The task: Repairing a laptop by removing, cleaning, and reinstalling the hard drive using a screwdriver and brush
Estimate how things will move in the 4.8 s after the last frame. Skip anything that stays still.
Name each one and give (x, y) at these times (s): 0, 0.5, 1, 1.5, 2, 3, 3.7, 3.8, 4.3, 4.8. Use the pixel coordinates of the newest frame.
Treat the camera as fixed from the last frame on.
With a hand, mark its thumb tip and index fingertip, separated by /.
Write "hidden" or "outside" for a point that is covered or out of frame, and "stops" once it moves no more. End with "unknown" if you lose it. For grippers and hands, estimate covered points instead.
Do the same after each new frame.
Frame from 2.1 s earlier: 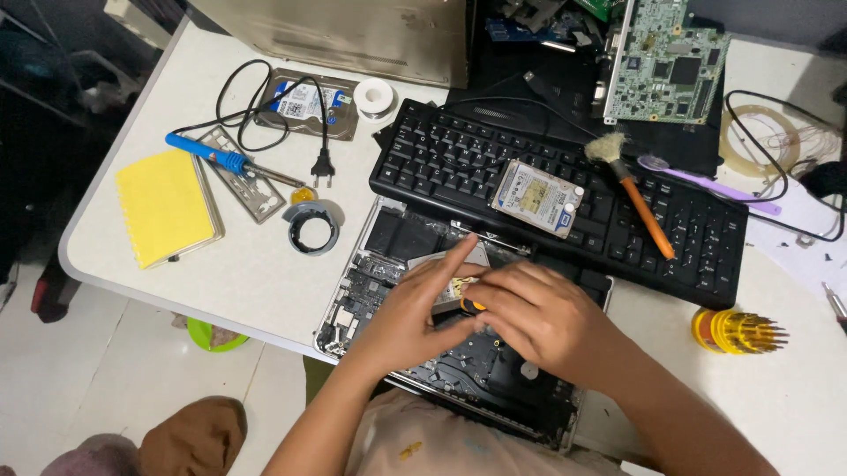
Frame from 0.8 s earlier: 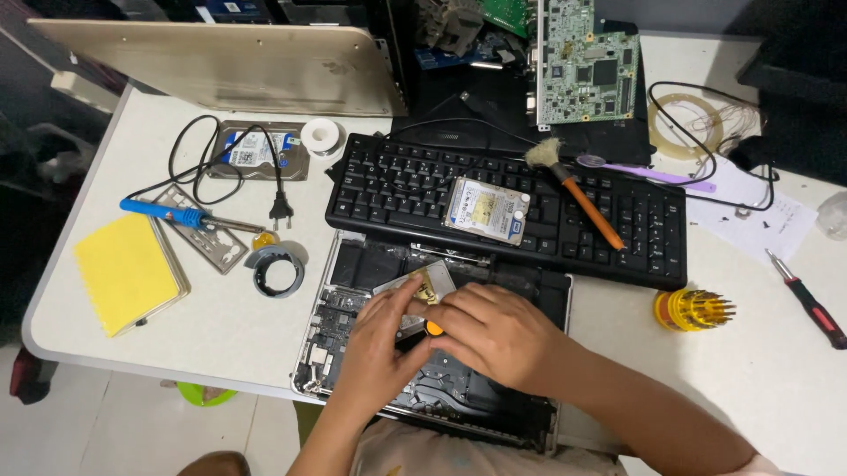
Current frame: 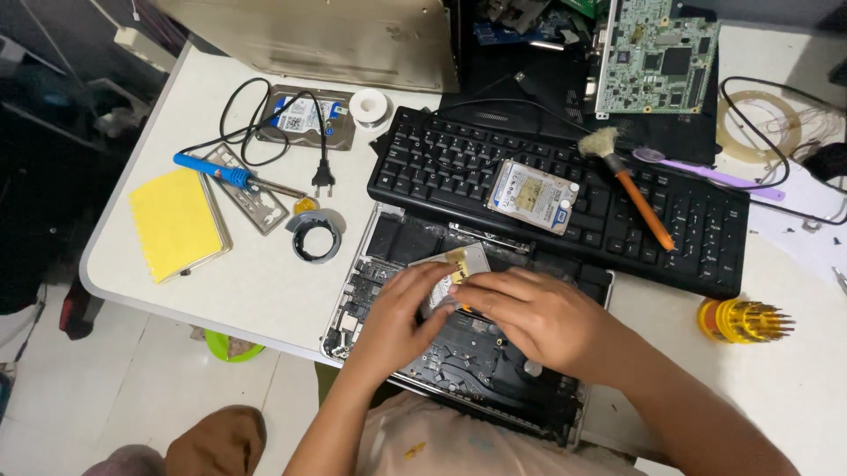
orange and black screwdriver: (468, 307) (477, 303) (470, 303) (480, 296) (470, 302) (523, 284) (535, 285) (533, 283) (468, 292) (455, 299)
left hand: (454, 313)/(457, 268) (456, 311)/(466, 297) (456, 312)/(465, 302) (456, 311)/(466, 303) (456, 310)/(466, 302) (469, 306)/(464, 304) (468, 346)/(473, 342) (464, 345)/(472, 339) (430, 323)/(415, 261) (440, 320)/(408, 253)
right hand: (485, 312)/(454, 295) (486, 311)/(462, 298) (487, 309)/(468, 301) (490, 305)/(468, 283) (480, 313)/(467, 301) (543, 299)/(531, 285) (552, 291)/(546, 272) (550, 290)/(543, 264) (487, 303)/(474, 276) (474, 309)/(461, 283)

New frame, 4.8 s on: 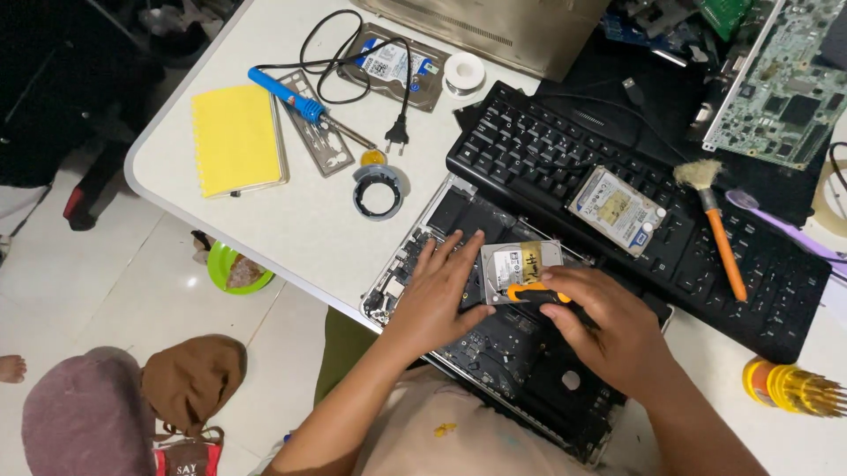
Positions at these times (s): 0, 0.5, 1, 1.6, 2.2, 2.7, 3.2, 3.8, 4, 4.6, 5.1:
orange and black screwdriver: (533, 295) (525, 302) (521, 303) (508, 298) (519, 294) (529, 289) (527, 294) (525, 301) (524, 303) (543, 307) (533, 305)
silver hard drive with handwritten yellow tape: (520, 272) (526, 272) (528, 272) (530, 270) (536, 269) (541, 270) (546, 266) stops
right hand: (551, 310)/(544, 280) (537, 313)/(531, 286) (535, 314)/(524, 287) (507, 302)/(500, 278) (514, 317)/(484, 314) (523, 306)/(512, 272) (527, 318)/(507, 311) (525, 317)/(503, 304) (530, 308)/(510, 293) (529, 315)/(524, 290) (526, 322)/(518, 305)

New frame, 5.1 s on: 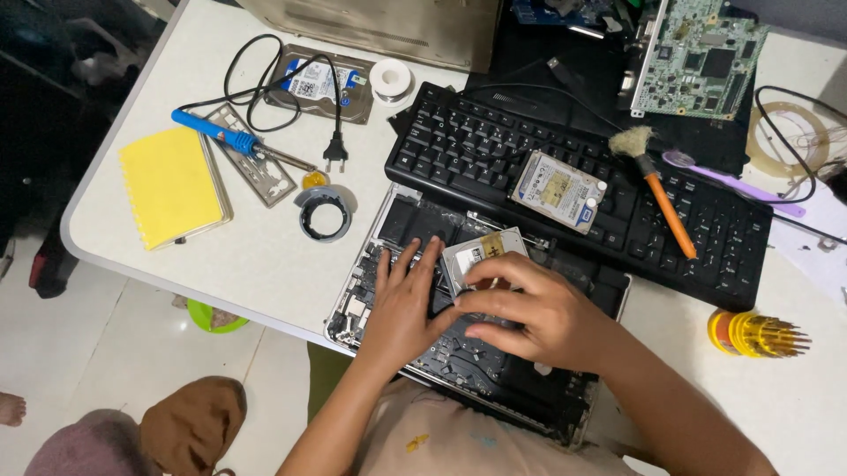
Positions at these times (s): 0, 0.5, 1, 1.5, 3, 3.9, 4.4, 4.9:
left hand: (461, 312)/(435, 239) (459, 314)/(435, 239) (462, 313)/(435, 239) (461, 314)/(435, 239) (462, 314)/(434, 238) (461, 319)/(435, 238) (404, 475)/outside (450, 317)/(456, 295)
right hand: (470, 323)/(459, 308) (471, 319)/(460, 301) (472, 315)/(464, 297) (471, 315)/(463, 301) (481, 307)/(463, 301) (479, 309)/(469, 304) (483, 308)/(463, 299) (483, 316)/(472, 308)

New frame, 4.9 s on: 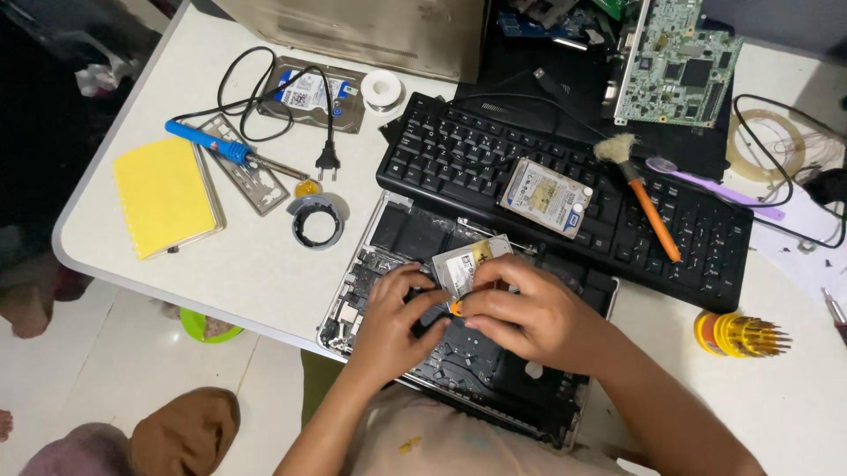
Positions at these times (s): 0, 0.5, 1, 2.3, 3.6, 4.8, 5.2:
orange and black screwdriver: (459, 307) (459, 308) (459, 310) (459, 310) (525, 290) (477, 255) (441, 249)
left hand: (442, 322)/(447, 300) (444, 317)/(451, 304) (446, 315)/(454, 304) (447, 313)/(452, 306) (469, 338)/(468, 332) (451, 314)/(426, 245) (454, 323)/(416, 237)
right hand: (473, 319)/(462, 311) (472, 321)/(459, 315) (471, 335)/(457, 322) (475, 319)/(456, 317) (554, 306)/(538, 303) (481, 262)/(477, 234) (445, 254)/(439, 232)

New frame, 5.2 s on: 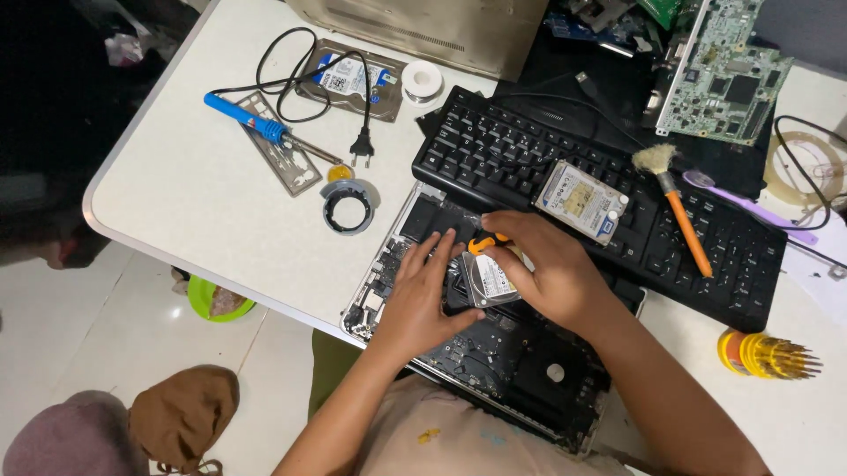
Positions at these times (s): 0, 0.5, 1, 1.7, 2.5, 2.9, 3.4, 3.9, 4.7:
right hand: (487, 249)/(484, 226) (485, 249)/(479, 228) (474, 252)/(464, 236) (480, 248)/(468, 232) (480, 250)/(470, 232) stops

